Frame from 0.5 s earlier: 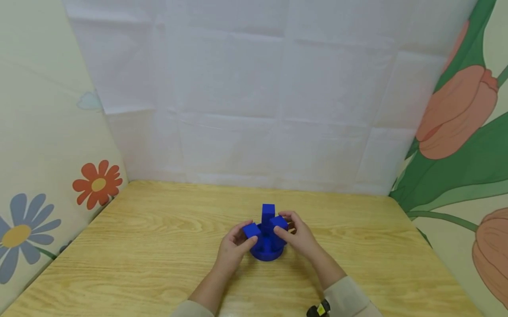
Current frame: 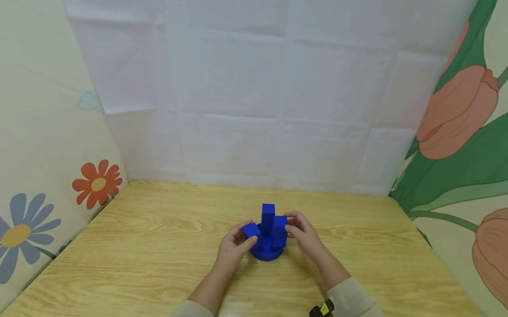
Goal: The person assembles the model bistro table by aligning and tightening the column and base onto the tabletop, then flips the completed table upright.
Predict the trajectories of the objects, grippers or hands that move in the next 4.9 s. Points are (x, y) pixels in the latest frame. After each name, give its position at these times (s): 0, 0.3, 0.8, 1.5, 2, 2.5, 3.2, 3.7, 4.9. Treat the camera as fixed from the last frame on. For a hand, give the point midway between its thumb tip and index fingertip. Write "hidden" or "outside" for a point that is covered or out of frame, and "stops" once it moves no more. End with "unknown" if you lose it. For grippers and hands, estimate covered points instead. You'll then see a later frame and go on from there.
right hand: (268, 219) (268, 221) (270, 224) (273, 228) (263, 229) (267, 231) (255, 227) (256, 223) (266, 223)

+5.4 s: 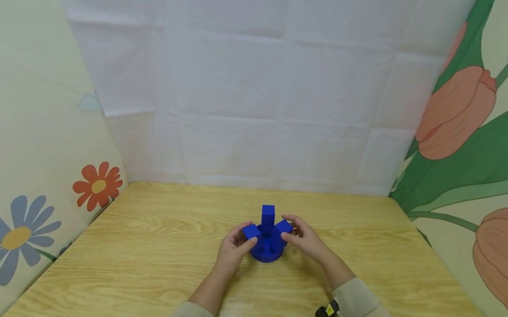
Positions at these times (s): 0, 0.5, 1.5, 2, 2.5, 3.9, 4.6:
blue round model table: (267, 246) (267, 246) (266, 246) (266, 246) (265, 245) (257, 225) (265, 222)
blue square table leg: (282, 232) (283, 235) (284, 236) (284, 236) (282, 236) (276, 239) (288, 242)
left hand: (238, 229) (238, 229) (238, 228) (238, 227) (238, 227) (237, 225) (246, 216)
right hand: (266, 224) (271, 229) (263, 230) (263, 228) (262, 233) (270, 222) (255, 215)

